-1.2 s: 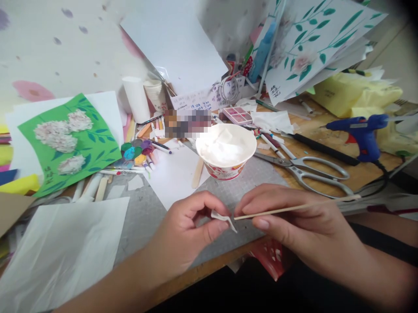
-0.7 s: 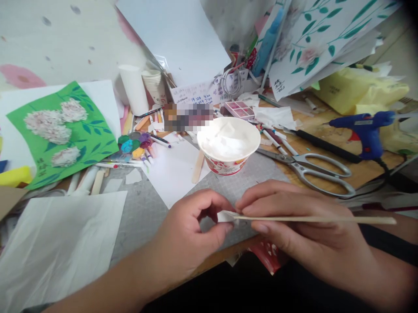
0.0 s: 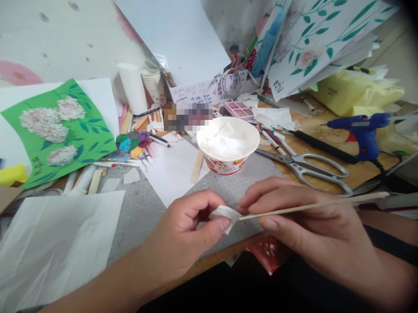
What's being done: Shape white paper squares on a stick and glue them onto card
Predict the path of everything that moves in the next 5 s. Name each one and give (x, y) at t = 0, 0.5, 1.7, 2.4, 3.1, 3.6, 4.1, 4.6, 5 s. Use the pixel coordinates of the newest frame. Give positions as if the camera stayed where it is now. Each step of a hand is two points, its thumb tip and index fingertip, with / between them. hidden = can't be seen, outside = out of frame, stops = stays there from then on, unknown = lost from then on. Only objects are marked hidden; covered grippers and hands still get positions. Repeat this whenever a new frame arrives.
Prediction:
flat wooden stick: (313, 206) (305, 215) (313, 212) (321, 219) (323, 220) (323, 220) (323, 225) (311, 213) (291, 215)
layered white paper square: (225, 217) (223, 212) (222, 216) (224, 216) (224, 216) (223, 217) (225, 218) (226, 212) (224, 206)
left hand: (229, 219)/(227, 224) (231, 218)/(228, 218) (230, 215)/(227, 222) (232, 216)/(228, 221) (232, 216)/(226, 223) (231, 217)/(228, 222) (235, 219)/(229, 224) (226, 209)/(211, 205) (232, 224)/(222, 221)
right hand: (257, 221)/(251, 224) (247, 223)/(241, 229) (248, 223)/(243, 223) (253, 223)/(244, 223) (253, 223)/(243, 226) (253, 224)/(245, 225) (254, 223)/(243, 226) (249, 220)/(240, 220) (240, 219)/(231, 219)

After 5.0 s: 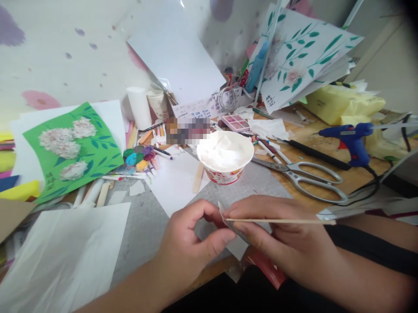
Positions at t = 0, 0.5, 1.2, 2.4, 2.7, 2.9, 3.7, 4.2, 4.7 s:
flat wooden stick: (281, 221) (271, 199) (271, 135) (282, 207) stops
layered white paper square: (223, 215) (221, 217) (203, 220) (224, 232) stops
left hand: (231, 232)/(222, 229) (219, 215)/(217, 224) (203, 208)/(194, 225) (226, 225)/(211, 221) stops
right hand: (237, 226)/(228, 226) (237, 210)/(229, 211) (247, 143)/(243, 143) (242, 227)/(235, 228) stops

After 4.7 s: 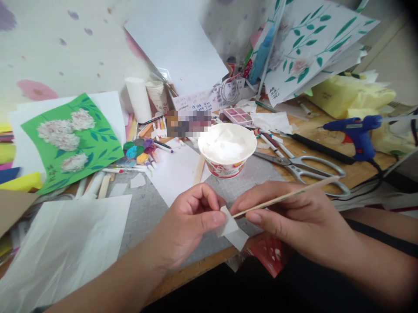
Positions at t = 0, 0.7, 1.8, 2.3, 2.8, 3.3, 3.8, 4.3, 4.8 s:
right hand: (245, 215)/(238, 218) (249, 219)/(241, 224) (248, 219)/(239, 222) (246, 218)/(238, 221) (248, 223)/(238, 221) (248, 224)/(240, 227) (246, 222)/(236, 222) (246, 219)/(236, 220) (245, 217)/(239, 222)

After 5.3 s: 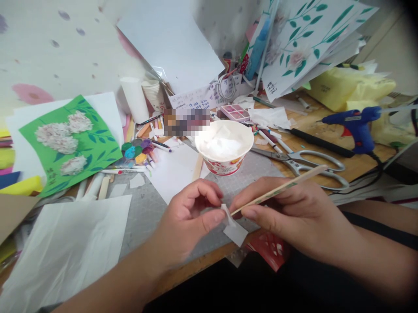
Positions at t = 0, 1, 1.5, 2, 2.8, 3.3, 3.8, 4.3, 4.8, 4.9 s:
flat wooden stick: (278, 190) (293, 139) (285, 118) (262, 185) (283, 192) (282, 195) (281, 197) stops
layered white paper square: (227, 216) (219, 195) (214, 190) (214, 196) (219, 219) (219, 221) (220, 221) stops
left hand: (222, 212)/(213, 210) (211, 197)/(209, 210) (207, 191)/(205, 207) (219, 203)/(213, 210) (227, 218)/(223, 225) (229, 222)/(221, 229) stops
right hand: (241, 211)/(236, 219) (252, 161)/(247, 165) (251, 130)/(248, 132) (237, 203)/(233, 205) (241, 215)/(233, 213) (239, 219)/(232, 217) (239, 221)/(232, 217) (239, 221)/(233, 220) (238, 219)/(234, 220) (237, 218)/(232, 219)

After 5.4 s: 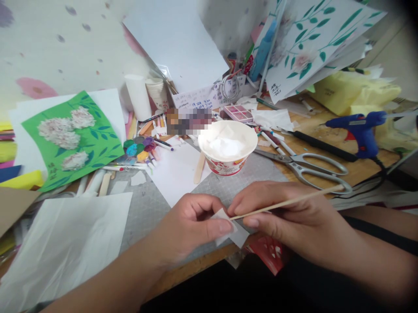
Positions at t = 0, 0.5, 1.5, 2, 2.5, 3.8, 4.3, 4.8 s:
flat wooden stick: (286, 203) (286, 205) (274, 204) (284, 123) (306, 112) (292, 182) (283, 182) (294, 191)
layered white paper square: (223, 225) (224, 221) (222, 207) (207, 189) (219, 142) hidden hidden hidden
white paper square: (239, 236) (239, 236) (239, 236) (239, 236) (239, 236) (224, 204) (227, 211) (234, 215)
left hand: (236, 225)/(223, 232) (236, 222)/(223, 220) (223, 210)/(216, 222) (198, 187)/(197, 201) (221, 140)/(222, 141) (232, 201)/(226, 205) (235, 213)/(226, 214) (236, 211)/(237, 223)
right hand: (243, 222)/(237, 223) (244, 220)/(236, 221) (233, 217)/(225, 219) (250, 137)/(246, 143) (275, 126)/(268, 127) (251, 198)/(245, 197) (244, 203)/(238, 198) (253, 211)/(248, 213)

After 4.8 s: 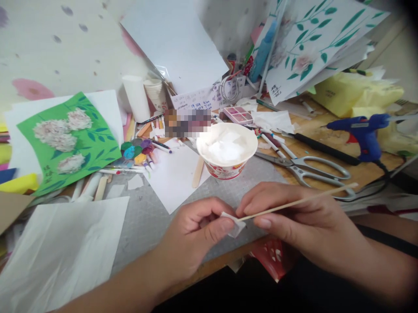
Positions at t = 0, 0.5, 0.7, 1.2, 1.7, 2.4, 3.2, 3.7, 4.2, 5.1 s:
flat wooden stick: (297, 203) (303, 207) (306, 208) (308, 211) (307, 213) (307, 215) (297, 208) (306, 215) (286, 192) (275, 191)
white paper square: (233, 224) (232, 230) (232, 231) (234, 235) (234, 236) (234, 237) (232, 230) (231, 214) (225, 205) (216, 200)
left hand: (235, 220)/(237, 233) (233, 224)/(234, 233) (234, 224)/(233, 233) (236, 227)/(236, 234) (236, 230)/(236, 236) (236, 233)/(234, 237) (234, 226)/(225, 225) (229, 227)/(225, 239) (222, 211)/(220, 227) (216, 202)/(220, 216)
right hand: (253, 222)/(248, 225) (257, 231)/(248, 229) (259, 231)/(249, 229) (261, 235)/(250, 230) (259, 235)/(253, 236) (260, 238)/(254, 239) (254, 231)/(249, 234) (252, 227)/(246, 230) (244, 205)/(235, 210) (241, 209)/(232, 214)

